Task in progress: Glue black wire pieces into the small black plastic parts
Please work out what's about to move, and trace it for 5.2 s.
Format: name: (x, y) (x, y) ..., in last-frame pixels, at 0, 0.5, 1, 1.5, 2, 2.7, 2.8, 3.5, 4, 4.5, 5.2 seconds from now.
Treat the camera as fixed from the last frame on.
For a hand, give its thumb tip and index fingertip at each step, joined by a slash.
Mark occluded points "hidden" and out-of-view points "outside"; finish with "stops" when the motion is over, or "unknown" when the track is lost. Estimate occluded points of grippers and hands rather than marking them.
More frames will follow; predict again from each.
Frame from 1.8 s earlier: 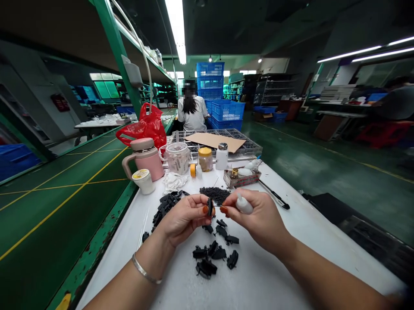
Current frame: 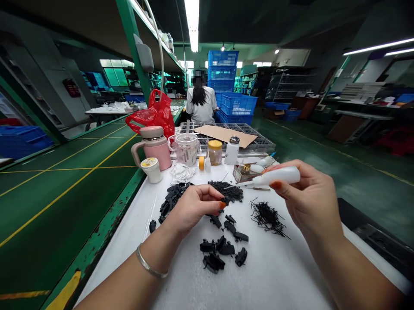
white glue bottle with needle tip: (277, 177) (273, 183) (272, 184) (272, 184) (277, 178) (270, 174) (263, 180) (261, 187) (264, 184) (275, 178) (269, 182)
small black plastic part: (224, 201) (228, 205) (228, 205) (228, 205) (228, 205) (226, 202) (225, 201) (240, 191) (245, 191) (253, 183) (247, 187)
left hand: (228, 205)/(224, 200) (232, 211)/(226, 204) (231, 210)/(226, 204) (231, 210)/(226, 205) (230, 211)/(226, 205) (228, 205)/(225, 197) (228, 202)/(224, 187) (222, 190)/(215, 179) (213, 181)/(208, 180) (235, 200)/(235, 206) (224, 190)/(221, 186)
right hand: (268, 180)/(272, 172) (269, 183)/(265, 181) (267, 184)/(265, 183) (266, 184)/(265, 182) (275, 176)/(271, 176) (261, 180)/(266, 166) (249, 190)/(253, 175) (242, 185)/(244, 193) (246, 185)/(250, 195) (256, 176)/(256, 185) (250, 182)/(252, 192)

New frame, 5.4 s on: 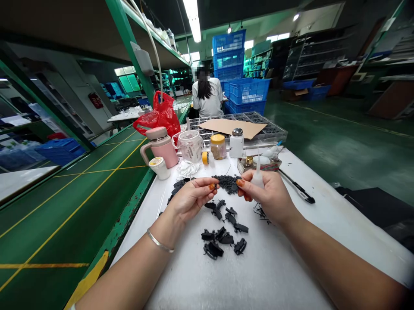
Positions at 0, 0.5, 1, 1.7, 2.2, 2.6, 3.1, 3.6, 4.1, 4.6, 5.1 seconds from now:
white glue bottle with needle tip: (257, 179) (254, 181) (249, 188) (244, 199) (242, 199) (242, 198) (241, 198) (242, 199) (240, 195) (241, 201) (240, 198)
small black plastic part: (235, 184) (234, 188) (228, 196) (223, 205) (221, 204) (222, 203) (222, 203) (222, 202) (220, 203) stops
left hand: (217, 189)/(217, 181) (192, 215)/(203, 220) (207, 205)/(210, 202) (215, 202)/(216, 200) (217, 200)/(218, 198) (217, 200)/(217, 197) (217, 201)/(218, 198) (217, 200)/(218, 197) (218, 200)/(218, 195) (220, 198)/(219, 195) (219, 202)/(217, 198)
right hand: (236, 181)/(242, 190) (233, 183)/(240, 190) (228, 193)/(235, 201) (223, 204)/(229, 214) (221, 204)/(228, 213) (220, 203)/(229, 212) (221, 202)/(228, 211) (222, 200)/(230, 212) (220, 200)/(227, 211) stops

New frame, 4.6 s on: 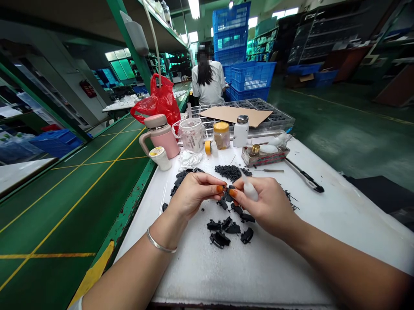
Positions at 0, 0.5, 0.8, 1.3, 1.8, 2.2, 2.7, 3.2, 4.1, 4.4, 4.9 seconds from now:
white glue bottle with needle tip: (250, 191) (250, 188) (251, 191) (256, 200) (256, 202) (254, 202) (253, 203) (247, 207) (245, 211) (251, 193) (242, 205)
small black plastic part: (228, 194) (228, 195) (227, 196) (227, 201) (226, 205) (226, 205) (226, 205) (225, 201) (225, 200) (227, 198) (228, 218)
left hand: (228, 188)/(226, 185) (227, 192)/(225, 188) (223, 191)/(222, 188) (221, 191)/(218, 191) (226, 194)/(220, 198) (225, 194)/(221, 197) (226, 197)/(222, 197) (226, 199)/(222, 198) (227, 197)/(224, 196) (227, 192)/(222, 191) (201, 196)/(203, 198)
right hand: (232, 191)/(236, 201) (229, 191)/(234, 202) (231, 194)/(233, 204) (234, 199)/(234, 208) (234, 203)/(234, 210) (234, 205)/(237, 214) (234, 205)/(237, 213) (241, 207)/(238, 212) (241, 204)/(237, 207) (233, 196)/(235, 205) (232, 221)/(247, 218)

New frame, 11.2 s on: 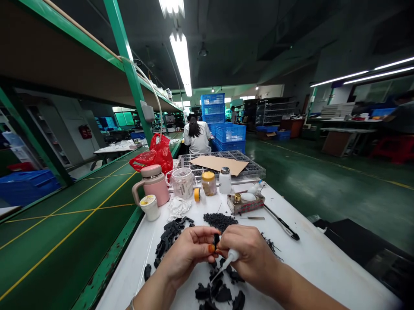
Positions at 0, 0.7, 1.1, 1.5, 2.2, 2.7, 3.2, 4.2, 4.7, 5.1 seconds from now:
white glue bottle with needle tip: (232, 257) (234, 240) (234, 217) (247, 217) (245, 216) (244, 217) (244, 217) (255, 199) (232, 241) (235, 232)
small black plastic part: (217, 241) (216, 235) (212, 233) (211, 234) (213, 239) (213, 240) (213, 240) (212, 238) (215, 242) (219, 231)
left hand: (219, 249)/(221, 234) (218, 241)/(217, 235) (214, 237)/(213, 232) (213, 239)/(213, 233) (209, 244)/(211, 218) (210, 245)/(212, 219) (210, 245)/(212, 219) (210, 243)/(208, 214) (210, 242)/(209, 209) (216, 236)/(215, 222)
right hand: (224, 249)/(223, 257) (220, 241)/(223, 245) (232, 219)/(225, 203) (237, 219)/(245, 214) (242, 216)/(239, 212) (241, 217)/(240, 213) (239, 218)/(239, 214) (253, 201)/(255, 195) (217, 236)/(224, 248) (219, 230)/(224, 233)

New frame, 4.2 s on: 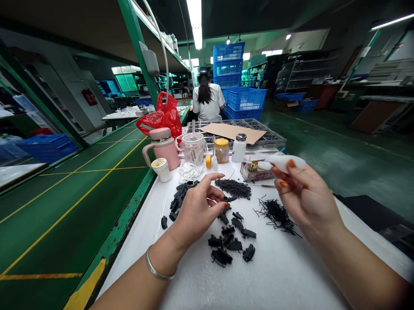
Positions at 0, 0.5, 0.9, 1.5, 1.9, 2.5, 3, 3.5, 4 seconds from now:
white glue bottle with needle tip: (285, 164) (251, 203) (254, 196) (254, 191) (254, 191) (256, 199) (257, 196) (258, 200) (259, 196)
small black plastic part: (228, 200) (231, 203) (236, 194) (235, 196) (234, 197) (235, 197) (239, 200) (238, 200) (242, 204)
left hand: (225, 204)/(225, 177) (226, 203)/(227, 172) (233, 197)/(231, 185) (236, 200)/(235, 196) (236, 201)/(238, 196) (235, 203)/(236, 198) (237, 204)/(238, 199) (235, 202)/(237, 198) (239, 206)/(240, 203)
right hand: (283, 165)/(285, 159) (234, 198)/(240, 209) (237, 193)/(241, 196) (235, 191)/(236, 198) (237, 194)/(239, 202) (240, 196)/(242, 199) (242, 198)/(242, 203) (243, 198)/(241, 203) (245, 204)/(243, 208)

